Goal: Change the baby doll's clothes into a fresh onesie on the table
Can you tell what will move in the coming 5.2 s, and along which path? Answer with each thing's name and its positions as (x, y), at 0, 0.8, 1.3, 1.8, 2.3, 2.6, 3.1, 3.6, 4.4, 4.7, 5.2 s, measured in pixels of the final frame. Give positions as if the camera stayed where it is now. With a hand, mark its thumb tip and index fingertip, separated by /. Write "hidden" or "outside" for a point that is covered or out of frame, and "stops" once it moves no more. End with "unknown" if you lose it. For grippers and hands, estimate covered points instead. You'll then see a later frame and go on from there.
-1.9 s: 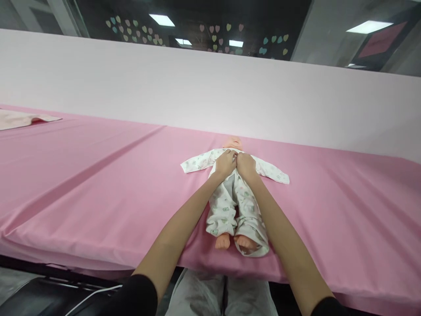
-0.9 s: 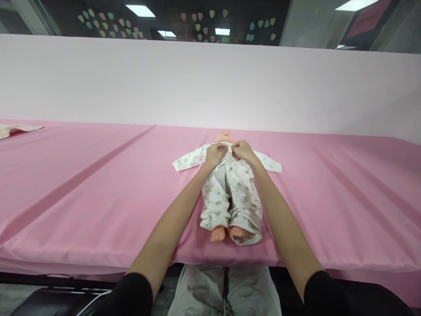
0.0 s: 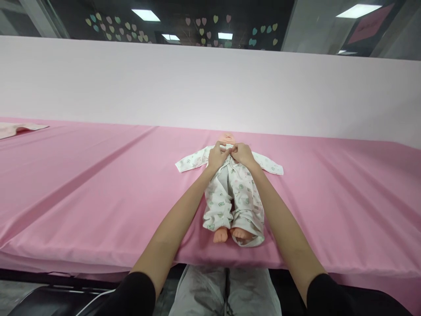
left hand: (230, 149)/(227, 146) (226, 155)/(228, 150) (226, 169)/(228, 167) (228, 171)/(230, 167) (226, 168)/(229, 168) (228, 167)/(230, 167) (228, 169)/(229, 168) (228, 169)/(229, 169) (227, 167)/(225, 161) (225, 168)/(225, 162) (227, 169)/(231, 166)
right hand: (233, 153)/(231, 154) (232, 153)/(230, 154) (233, 168)/(236, 164) (232, 172)/(233, 169) (236, 167)/(233, 168) (237, 166)/(232, 168) (233, 167)/(229, 170) (232, 169)/(230, 169) (228, 169)/(229, 171) (229, 170)/(229, 170) (232, 166)/(232, 168)

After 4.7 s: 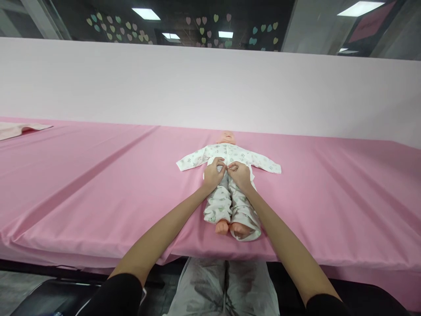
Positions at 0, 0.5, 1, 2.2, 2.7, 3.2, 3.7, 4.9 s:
left hand: (225, 167)/(225, 161) (226, 168)/(230, 164) (227, 175)/(228, 163) (217, 176)/(222, 172) (208, 173)/(211, 168) (206, 169)/(209, 171) (208, 168)/(207, 175) (217, 172)/(217, 171)
right hand: (228, 169)/(229, 168) (231, 165)/(231, 167) (229, 169)/(227, 165) (231, 173)/(226, 172) (244, 170)/(241, 168) (240, 171)/(237, 171) (239, 171)/(237, 171) (238, 173)/(240, 178)

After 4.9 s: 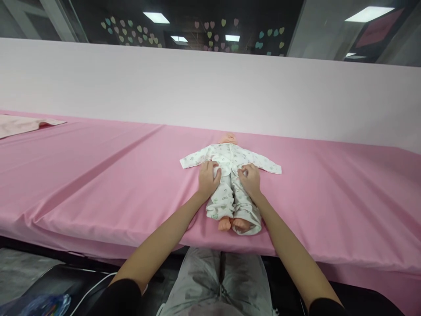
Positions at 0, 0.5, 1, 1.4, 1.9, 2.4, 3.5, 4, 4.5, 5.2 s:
left hand: (220, 169)/(220, 168) (223, 173)/(226, 174) (227, 143)/(230, 142) (228, 145)/(229, 146) (227, 145)/(228, 146) (229, 146)/(230, 146) (227, 149)/(229, 151) (225, 153)/(230, 151) (224, 162)/(226, 155) (224, 167)/(229, 165)
right hand: (240, 171)/(241, 176) (234, 144)/(232, 143) (235, 146)/(232, 144) (233, 145)/(230, 144) (233, 145)/(231, 146) (235, 147)/(231, 147) (234, 153)/(233, 154) (230, 155)/(226, 155) (233, 151)/(232, 155) (238, 159)/(236, 158)

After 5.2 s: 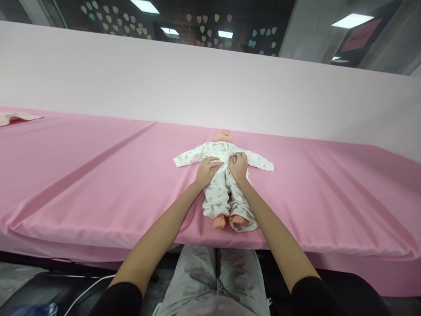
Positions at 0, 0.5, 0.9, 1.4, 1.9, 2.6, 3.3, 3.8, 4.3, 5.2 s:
left hand: (220, 165)/(224, 164) (224, 165)/(226, 164) (223, 162)/(225, 162) (223, 165)/(224, 165) (223, 165)/(224, 166) (221, 169)/(224, 163) (220, 164)/(223, 163) (220, 164)/(223, 164) (186, 159)/(187, 153) (220, 166)/(219, 166)
right hand: (233, 158)/(231, 157) (227, 165)/(227, 164) (228, 165)/(227, 165) (227, 165)/(226, 166) (227, 165)/(226, 166) (231, 166)/(227, 166) (232, 166)/(224, 165) (229, 165)/(224, 165) (252, 162)/(251, 157) (229, 173)/(235, 171)

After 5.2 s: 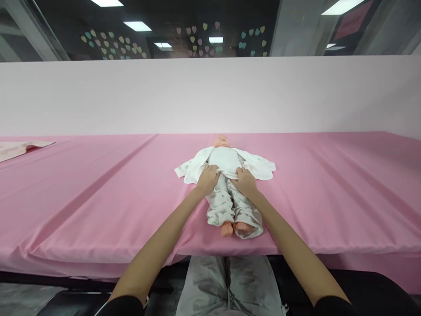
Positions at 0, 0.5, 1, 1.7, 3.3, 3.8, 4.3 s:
white patterned baby pants: (231, 202) (230, 210) (234, 242) (238, 267) outside hidden hidden
left hand: (220, 173)/(219, 172) (236, 233)/(221, 196) (225, 245)/(228, 237) (226, 297)/(234, 282) outside outside outside
right hand: (230, 178)/(236, 175) (238, 204)/(240, 195) (244, 233)/(243, 223) (251, 259)/(249, 271) outside outside outside

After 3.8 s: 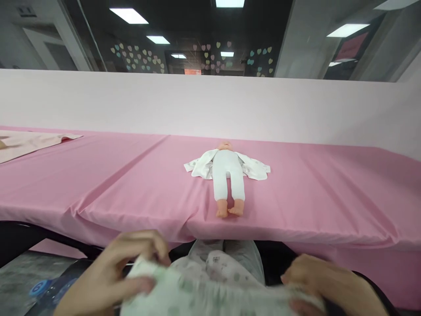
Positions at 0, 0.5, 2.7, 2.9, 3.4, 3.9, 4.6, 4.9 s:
white patterned baby pants: (217, 292) (240, 246) (254, 269) (319, 273) (339, 277) stops
left hand: (172, 259)/(163, 259) (235, 277)/(235, 243) outside/(252, 268) outside/(256, 287) outside/(256, 285) (250, 303)/(261, 304) (232, 243)/(240, 249) (208, 165)/(209, 161)
right hand: (280, 269)/(294, 280) (231, 258)/(238, 241) (270, 283)/(267, 284) (338, 283)/(337, 285) unknown

